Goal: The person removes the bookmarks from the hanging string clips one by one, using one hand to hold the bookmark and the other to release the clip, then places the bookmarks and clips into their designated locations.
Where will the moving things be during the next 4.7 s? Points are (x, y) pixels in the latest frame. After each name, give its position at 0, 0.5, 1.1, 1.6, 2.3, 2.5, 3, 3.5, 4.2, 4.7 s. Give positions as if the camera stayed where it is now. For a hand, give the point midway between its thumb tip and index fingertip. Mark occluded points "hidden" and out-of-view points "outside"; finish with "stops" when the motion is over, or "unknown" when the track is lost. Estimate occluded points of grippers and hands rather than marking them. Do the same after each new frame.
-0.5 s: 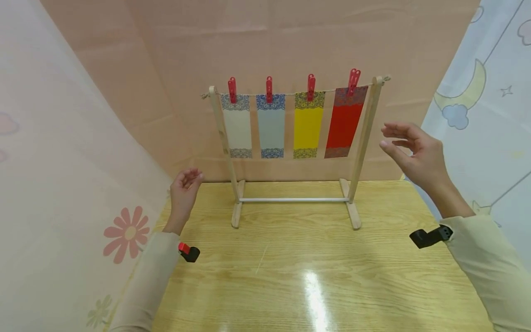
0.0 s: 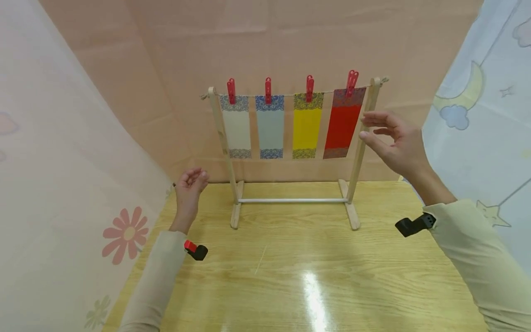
left hand: (204, 171) (210, 170) (216, 170) (221, 170) (229, 168) (229, 168) (230, 166) (233, 164) (237, 159) (240, 158)
right hand: (371, 124) (352, 114) (332, 100) (321, 94) (303, 89) (297, 88) (282, 82) (272, 77) (258, 72) (247, 66)

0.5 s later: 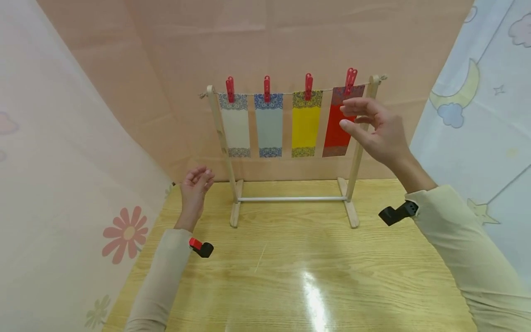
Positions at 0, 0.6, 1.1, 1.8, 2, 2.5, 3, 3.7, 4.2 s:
left hand: (209, 169) (215, 169) (220, 169) (228, 167) (228, 167) (229, 164) (232, 163) (236, 158) (239, 157)
right hand: (351, 112) (331, 98) (320, 92) (302, 87) (296, 86) (281, 81) (270, 75) (257, 70) (246, 64)

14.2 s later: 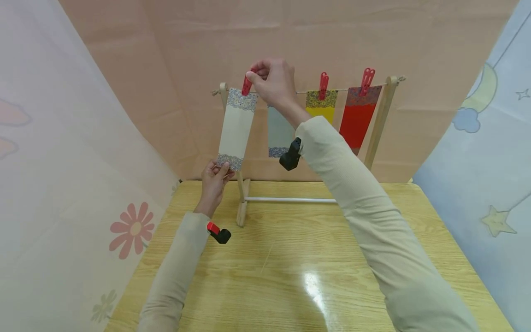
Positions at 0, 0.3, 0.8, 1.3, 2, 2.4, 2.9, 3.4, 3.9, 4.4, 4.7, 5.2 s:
red plastic clip: (247, 83) (248, 84) (249, 86) (252, 89) (259, 93) (263, 96) (271, 99) (277, 99) (281, 104) (290, 108) (296, 112) (312, 114)
left hand: (229, 161) (228, 162) (227, 163) (227, 163) (228, 167) (228, 169) (229, 169) (230, 169) (229, 170) (227, 170) stops
right hand: (251, 70) (252, 71) (253, 70) (256, 73) (264, 79) (268, 82) (277, 84) (289, 91) (294, 99) (303, 104) (310, 108) (326, 112)

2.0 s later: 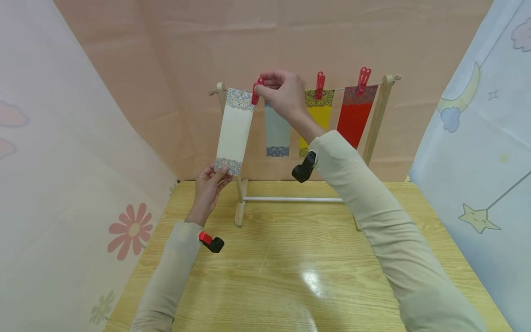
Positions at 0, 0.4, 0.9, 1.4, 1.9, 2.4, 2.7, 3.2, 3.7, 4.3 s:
white bookmark with patterned ends: (234, 132) (234, 133) (235, 133) (235, 133) (234, 134) (233, 134) (234, 135) (230, 136) (227, 141) (221, 147)
red plastic clip: (256, 92) (260, 96) (268, 99) (274, 99) (278, 103) (286, 108) (293, 112) (309, 114) (325, 122) (344, 132)
left hand: (226, 167) (225, 169) (227, 169) (228, 169) (227, 170) (225, 170) (224, 170) (221, 171) (219, 176) (214, 182)
right hand: (261, 79) (265, 82) (274, 84) (285, 91) (290, 98) (300, 104) (307, 108) (323, 111) (340, 120) (361, 133)

